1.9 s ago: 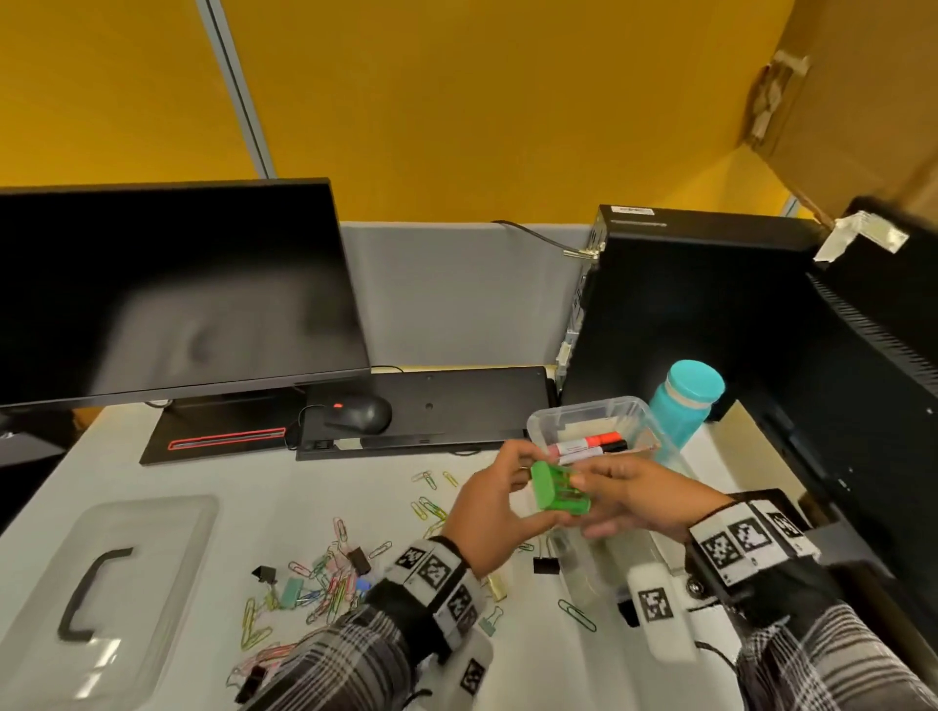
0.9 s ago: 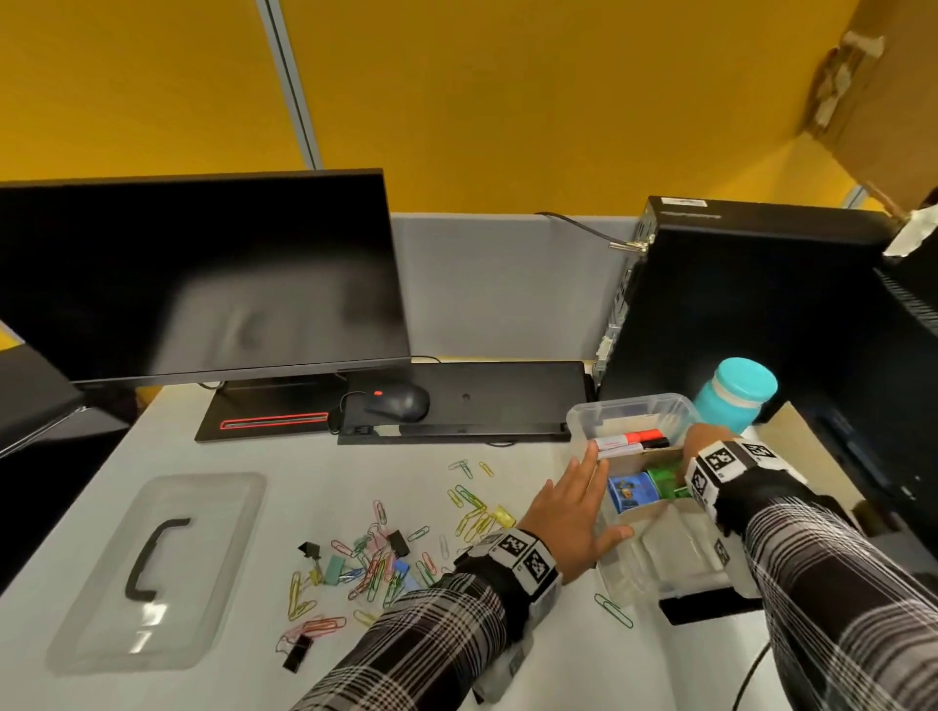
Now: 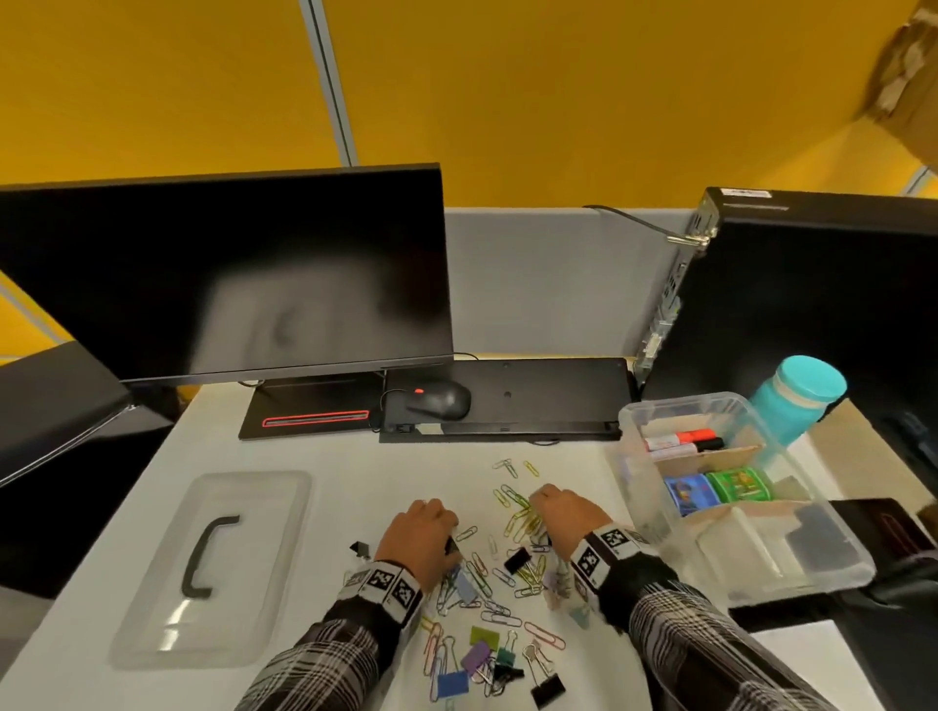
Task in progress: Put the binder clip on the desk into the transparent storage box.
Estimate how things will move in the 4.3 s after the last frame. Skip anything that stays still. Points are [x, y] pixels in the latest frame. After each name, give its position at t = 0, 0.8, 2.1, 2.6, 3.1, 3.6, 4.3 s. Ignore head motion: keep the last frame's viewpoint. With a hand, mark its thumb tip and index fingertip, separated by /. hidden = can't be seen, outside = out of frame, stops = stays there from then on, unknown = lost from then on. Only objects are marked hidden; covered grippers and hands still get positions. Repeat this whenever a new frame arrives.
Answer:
pink binder clip: hidden hidden [441, 512] [466, 518] [520, 517] [532, 531] hidden
left hand: [462, 548]/[457, 516] [403, 478]/[415, 468] [431, 492]/[432, 504] [460, 502]/[457, 517] [510, 509]/[504, 519] [479, 536]/[488, 538] [463, 544]/[486, 540]
right hand: [552, 523]/[531, 497] [584, 521]/[576, 522] [713, 519]/[716, 514] [689, 506]/[681, 500] [501, 529]/[501, 503] [521, 547]/[519, 517] [707, 556]/[710, 543]

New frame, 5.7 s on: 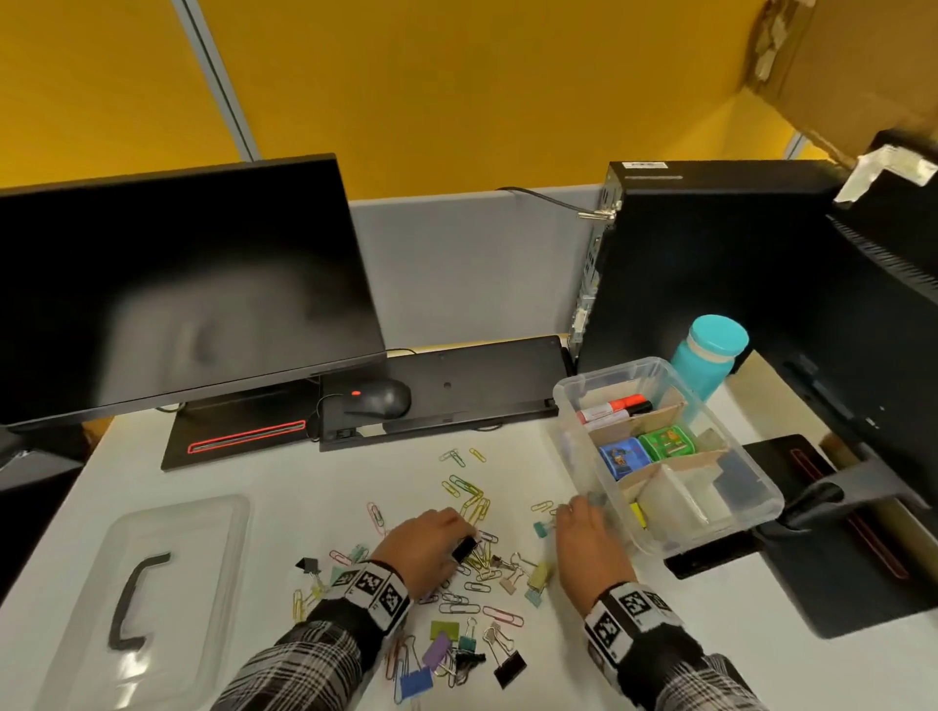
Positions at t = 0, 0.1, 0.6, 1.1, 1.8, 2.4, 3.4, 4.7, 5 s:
medium black binder clip: [465, 548] [465, 548] [443, 552] [435, 512] [476, 540] hidden [436, 554] hidden hidden
medium black binder clip: hidden hidden hidden [538, 536] [566, 534] hidden hidden hidden hidden
left hand: [459, 553]/[479, 526] [457, 553]/[480, 526] [454, 560]/[466, 529] [436, 517]/[443, 511] [482, 536]/[495, 528] [474, 535]/[476, 535] [461, 543]/[465, 545] [669, 514]/[665, 483] [609, 462]/[620, 464]
right hand: [570, 535]/[557, 496] [574, 533]/[569, 503] [561, 543]/[562, 519] [523, 533]/[534, 527] [545, 533]/[552, 528] [546, 543]/[570, 566] [637, 490]/[654, 492] [726, 472]/[744, 444] [722, 474]/[742, 443]

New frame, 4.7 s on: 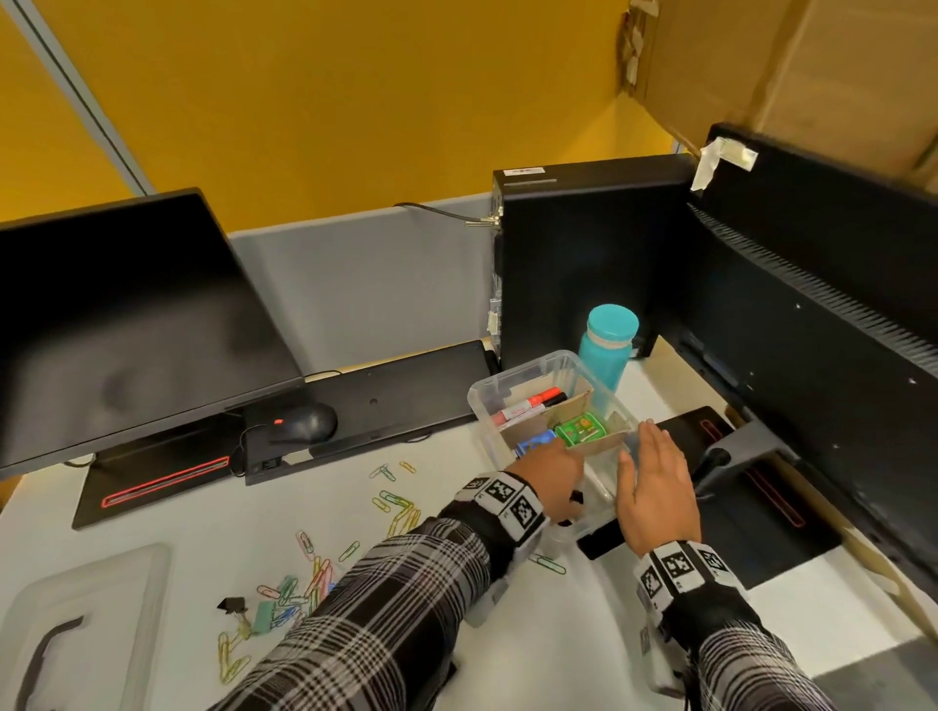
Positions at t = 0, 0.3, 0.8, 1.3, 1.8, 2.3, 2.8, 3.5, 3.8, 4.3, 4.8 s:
large black binder clip: [442, 677] [442, 677] [442, 677] [442, 677] [443, 668] [485, 557] hidden hidden hidden hidden hidden
left hand: [576, 499]/[574, 470] [511, 458]/[522, 459] [447, 592]/[440, 565] [417, 575]/[420, 557] [370, 563]/[369, 585] [418, 649]/[430, 614] [409, 617]/[412, 594] [501, 517]/[497, 494] [556, 487]/[564, 470] [433, 499]/[453, 496] [377, 667]/[383, 634]
right hand: [625, 452]/[642, 423] [621, 455]/[640, 423] [478, 607]/[455, 590] [477, 588]/[474, 577] [422, 698]/[449, 644] [459, 570]/[484, 556] [542, 476]/[554, 476] [615, 466]/[627, 433] [616, 473]/[617, 445] [606, 476]/[610, 440] [407, 693]/[396, 654]

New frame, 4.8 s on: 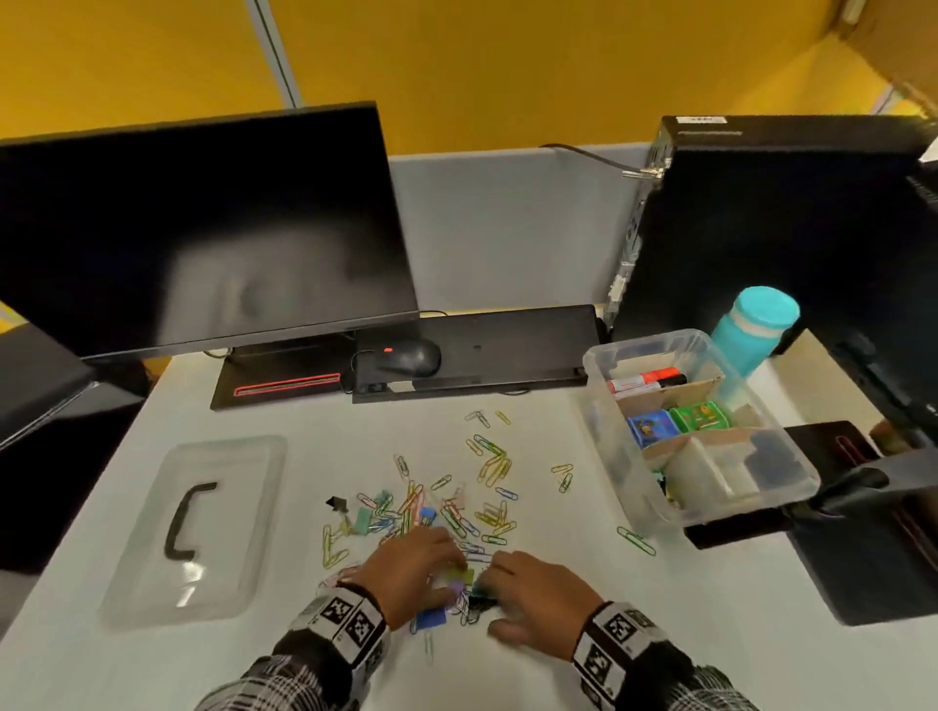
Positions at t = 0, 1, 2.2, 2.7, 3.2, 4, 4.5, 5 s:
olive green binder clip: [467, 576] [467, 576] [464, 565] [467, 521] [644, 478] [655, 476] [663, 475] hidden
left hand: [463, 589]/[469, 562] [427, 528]/[432, 544] [450, 570]/[477, 544] [477, 533]/[480, 498] [661, 494]/[649, 451] [673, 479]/[702, 461] [391, 502]/[402, 481] [378, 522]/[369, 494]
right hand: [489, 620]/[480, 584] [497, 540]/[504, 562] [651, 442]/[676, 441] [693, 442]/[693, 436] [755, 458]/[789, 426] [752, 460]/[788, 427] [554, 458]/[544, 443] [443, 527]/[428, 506]

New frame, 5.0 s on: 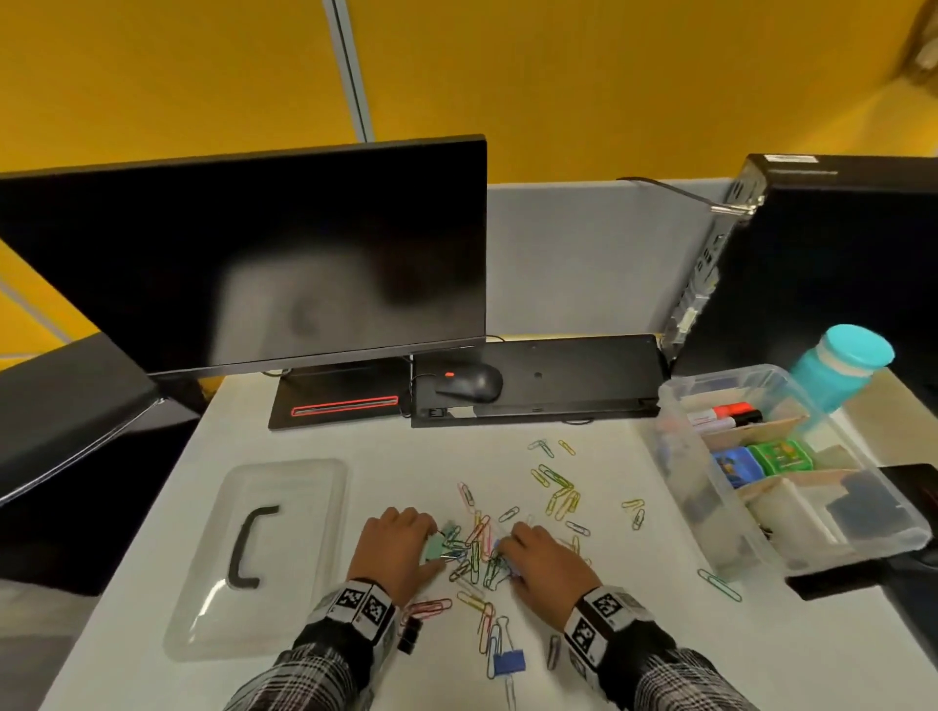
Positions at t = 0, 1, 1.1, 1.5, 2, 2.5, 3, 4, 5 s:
mint green binder clip: [434, 547] [412, 517] [417, 517] [435, 517] [440, 530] [433, 520] [516, 535] hidden hidden
left hand: [449, 555]/[437, 524] [416, 517]/[429, 515] [413, 516]/[428, 525] [454, 511]/[454, 510] [447, 531]/[452, 516] [457, 519]/[459, 507] [540, 533]/[542, 520] [790, 514]/[786, 480] [389, 559]/[422, 530]
right hand: [517, 563]/[498, 539] [556, 547]/[541, 528] [555, 549]/[540, 533] [573, 547]/[563, 535] [540, 531]/[527, 517] [617, 503]/[624, 506] [758, 510]/[761, 512] [852, 516]/[856, 483] [526, 554]/[489, 534]

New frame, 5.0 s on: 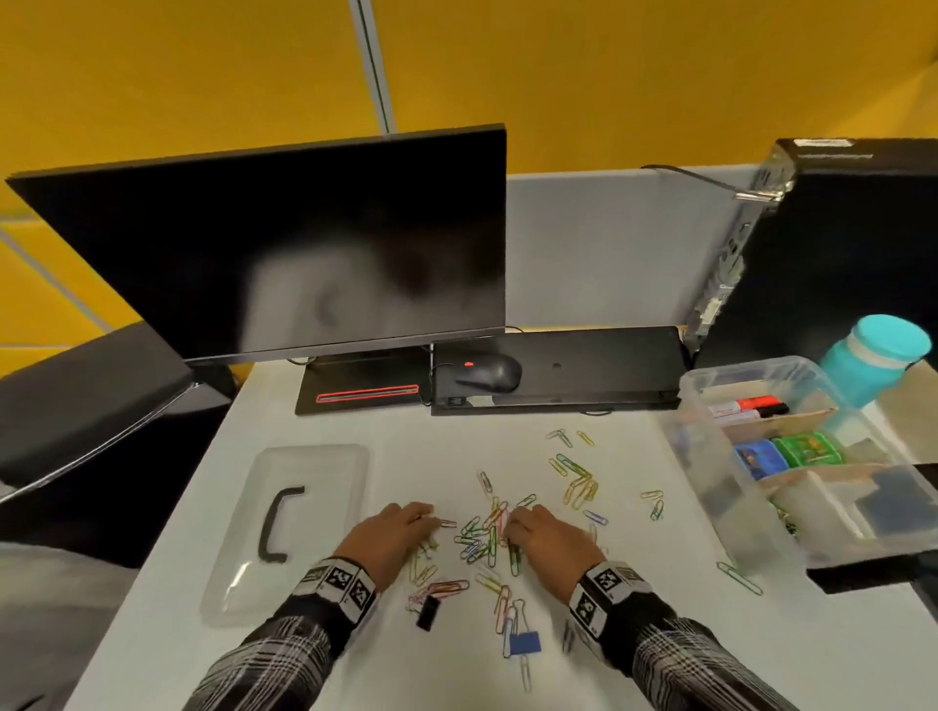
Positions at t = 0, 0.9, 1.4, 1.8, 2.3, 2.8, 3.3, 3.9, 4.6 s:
large blue binder clip: [525, 642] [521, 642] [533, 638] [551, 606] [563, 589] hidden hidden hidden hidden
medium black binder clip: [428, 613] [428, 613] [428, 607] [415, 540] [401, 528] [422, 507] [521, 499] [674, 489] [821, 530]
small yellow binder clip: [429, 540] [429, 540] [429, 540] [429, 540] [428, 540] [480, 520] [538, 498] [703, 488] [847, 538]
left hand: [408, 541]/[440, 514] [413, 549]/[413, 567] [433, 622]/[449, 584] [426, 556]/[422, 530] [428, 535]/[416, 528] [442, 508]/[431, 510] [552, 498]/[541, 498] [715, 486]/[699, 487] [804, 498]/[821, 480]
right hand: [542, 540]/[506, 520] [507, 615]/[542, 613] [509, 650]/[536, 623] [543, 605]/[544, 598] [550, 555]/[542, 572] [586, 539]/[585, 561] [801, 468]/[794, 478] [887, 493]/[907, 457] [889, 497]/[904, 453]

